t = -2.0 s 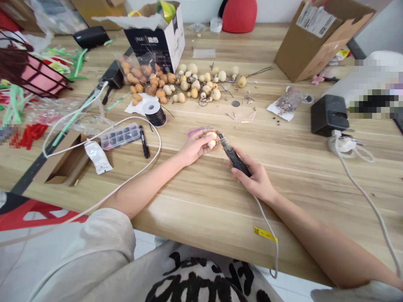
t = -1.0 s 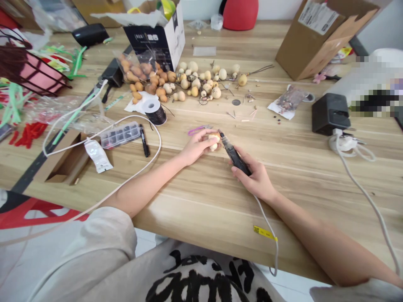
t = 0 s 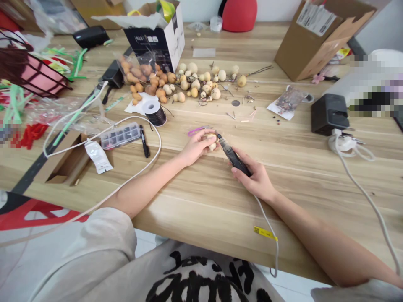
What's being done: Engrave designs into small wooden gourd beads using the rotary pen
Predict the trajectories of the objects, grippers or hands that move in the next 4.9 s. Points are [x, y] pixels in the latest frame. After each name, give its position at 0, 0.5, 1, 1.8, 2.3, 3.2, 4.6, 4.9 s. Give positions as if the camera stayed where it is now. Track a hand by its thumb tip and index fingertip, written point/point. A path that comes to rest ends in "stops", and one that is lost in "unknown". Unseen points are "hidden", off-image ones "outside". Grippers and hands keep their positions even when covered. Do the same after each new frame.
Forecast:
left hand: [221, 137]/[216, 134] [220, 136]/[215, 133] [217, 134]/[214, 132] [213, 136]/[215, 128] [212, 138]/[216, 129] [214, 138]/[217, 131] [215, 132]/[215, 135] [213, 132]/[215, 135]

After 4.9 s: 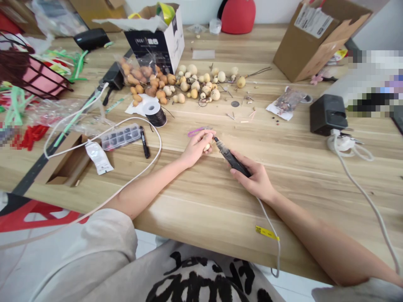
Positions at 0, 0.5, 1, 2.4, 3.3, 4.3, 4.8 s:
left hand: [213, 133]/[215, 135] [214, 133]/[215, 135] [213, 139]/[213, 127] [216, 138]/[214, 129] stops

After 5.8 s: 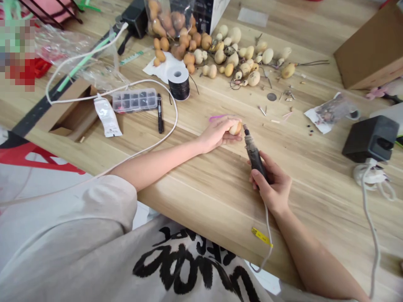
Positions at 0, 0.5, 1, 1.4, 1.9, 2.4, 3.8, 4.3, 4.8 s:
small pale gourd: [234, 128] [229, 133] [228, 134] [228, 135] [226, 131] [226, 131] [234, 131] [231, 127] [231, 127]
black corded rotary pen: [255, 157] [252, 161] [250, 163] [248, 164] [246, 164] [247, 163] [251, 159] stops
left hand: [238, 122]/[243, 122] [239, 112]/[239, 128] [238, 116]/[234, 128] [238, 115]/[235, 128] [235, 108]/[237, 120] [232, 106]/[233, 120] [244, 123]/[237, 123] [240, 119]/[234, 121] [241, 119]/[234, 120]
right hand: [252, 171]/[257, 152] [248, 174]/[254, 153] [247, 176]/[250, 155] [246, 176]/[248, 156] [245, 177]/[244, 156] [246, 175]/[245, 153] [249, 170]/[251, 150] stops

